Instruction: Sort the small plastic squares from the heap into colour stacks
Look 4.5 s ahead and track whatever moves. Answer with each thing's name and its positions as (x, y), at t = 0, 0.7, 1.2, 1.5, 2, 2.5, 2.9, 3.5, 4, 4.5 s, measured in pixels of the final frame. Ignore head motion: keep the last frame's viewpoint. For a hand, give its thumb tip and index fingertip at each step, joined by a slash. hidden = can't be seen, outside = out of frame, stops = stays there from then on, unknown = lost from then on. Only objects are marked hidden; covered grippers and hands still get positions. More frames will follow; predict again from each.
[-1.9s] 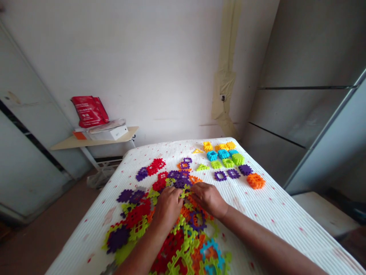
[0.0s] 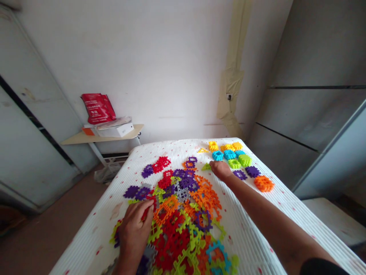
green lattice square: (176, 181) (176, 181) (174, 178) (178, 194) (174, 212) (172, 209) (178, 202) (228, 162) (230, 162) (231, 162)
left hand: (151, 208)/(154, 203) (154, 208)/(159, 206) (158, 208)/(161, 205) (163, 208)/(163, 202) (165, 209)/(167, 205) (165, 209)/(162, 209) (168, 210)/(166, 207) (164, 211)/(164, 207) (164, 211)/(164, 207) (161, 209)/(162, 207)
right hand: (213, 166)/(212, 167) (178, 178)/(179, 177) (178, 174)/(177, 170) (187, 197)/(183, 197) (185, 222)/(181, 221) (179, 221)/(182, 207) (182, 209)/(184, 199) (221, 166)/(225, 165) (221, 166)/(224, 166) (219, 162)/(221, 161)

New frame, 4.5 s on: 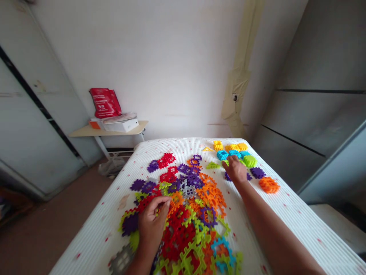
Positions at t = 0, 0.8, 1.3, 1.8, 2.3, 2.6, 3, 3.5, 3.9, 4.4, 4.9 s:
green plastic triangle: hidden hidden (176, 191) (181, 196) (213, 160) (212, 164) stops
left hand: (168, 202)/(169, 201) (162, 186)/(164, 189) (172, 188)/(174, 183) (180, 197)/(180, 186) (169, 190)/(167, 182) (169, 190)/(167, 183) (169, 190)/(168, 184) (169, 191)/(168, 184) (156, 189)/(160, 184) (169, 198)/(170, 190) (168, 201)/(170, 199)
right hand: (224, 161)/(226, 161) (219, 196)/(219, 199) (211, 192)/(206, 191) (188, 204)/(185, 206) (220, 162)/(216, 162) (220, 164)/(216, 164) (219, 165)/(216, 165) (219, 165)/(216, 166) (214, 164)/(209, 163) (197, 182)/(194, 185) (196, 185)/(194, 187)

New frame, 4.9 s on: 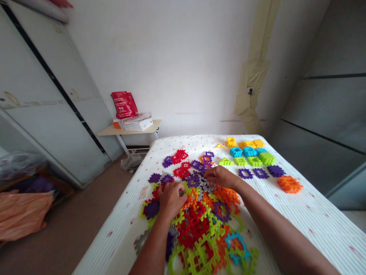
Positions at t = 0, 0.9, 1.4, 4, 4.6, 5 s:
solid green square: hidden (185, 178) (187, 181) (267, 156) stops
left hand: (183, 194)/(184, 192) (179, 183)/(181, 183) (182, 182)/(180, 179) (179, 181)/(174, 176) (190, 191)/(190, 186) (188, 190)/(188, 189)
right hand: (209, 180)/(207, 182) (201, 182)/(197, 182) (191, 191)/(186, 175) (275, 155)/(264, 148) (244, 201)/(239, 202) (241, 202)/(240, 205)

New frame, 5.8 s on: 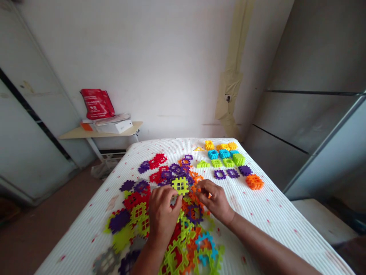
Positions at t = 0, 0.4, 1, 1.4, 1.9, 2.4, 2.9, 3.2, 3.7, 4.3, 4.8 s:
green four-hole square: (180, 186) (181, 189) (198, 174) (224, 160) (225, 160) (229, 162) stops
heap of mixed-colour plastic pieces: (167, 214) (167, 214) (167, 214) (167, 214) (167, 214) (167, 214) (161, 221) (162, 218) (161, 217) (164, 216) (165, 211)
left hand: (178, 195)/(178, 196) (179, 197)/(179, 198) (178, 197)/(179, 191) (177, 196)/(178, 192) (177, 197)/(178, 193) (146, 194)/(147, 189) (113, 234)/(115, 220) (131, 242)/(133, 220) (140, 253)/(147, 226) outside/(140, 240) outside/(165, 236)
right hand: (198, 192)/(196, 191) (190, 196)/(185, 191) (206, 178)/(204, 176) (223, 162)/(221, 161) (224, 163)/(221, 161) (212, 196)/(210, 198) outside/(176, 267) (187, 254)/(176, 236) (180, 193)/(179, 192) (207, 243)/(197, 222) (199, 250)/(190, 221)

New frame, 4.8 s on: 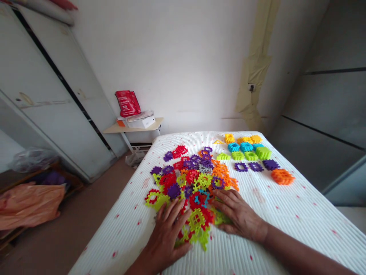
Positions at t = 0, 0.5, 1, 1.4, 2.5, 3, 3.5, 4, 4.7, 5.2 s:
green four-hole square: hidden hidden hidden hidden hidden hidden (186, 172) (191, 177) (196, 181) (235, 149)
heap of mixed-colour plastic pieces: (189, 192) (189, 189) stops
left hand: (187, 244)/(190, 212) (183, 224)/(189, 206) (183, 178)/(180, 179) (180, 177)/(180, 183) (185, 179)/(183, 179) (180, 173)/(179, 177) (179, 174)/(176, 175) (184, 176)/(184, 178) (190, 180)/(189, 183) (187, 178)/(187, 178)
right hand: (220, 229)/(212, 204) (214, 205)/(209, 196) (215, 202)/(212, 197) (215, 202)/(212, 197) (215, 201)/(212, 198) (218, 196)/(215, 193) (219, 185)/(221, 172) (208, 186)/(209, 172) (197, 194)/(193, 180) (236, 152)/(235, 145)

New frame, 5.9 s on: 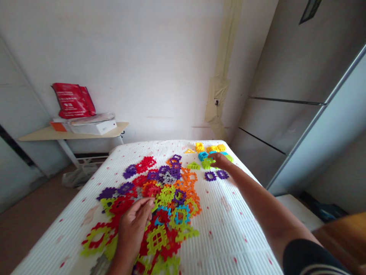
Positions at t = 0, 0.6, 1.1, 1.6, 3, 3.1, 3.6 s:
green lattice square: (166, 195) (166, 195) (166, 195) (166, 196) (167, 204) (166, 205) (162, 203)
right hand: (213, 165)/(207, 159) (213, 166)/(207, 162) (211, 166)/(205, 162) (170, 206)/(169, 191) (177, 208)/(164, 194) (176, 210)/(163, 196) (171, 214)/(167, 208)

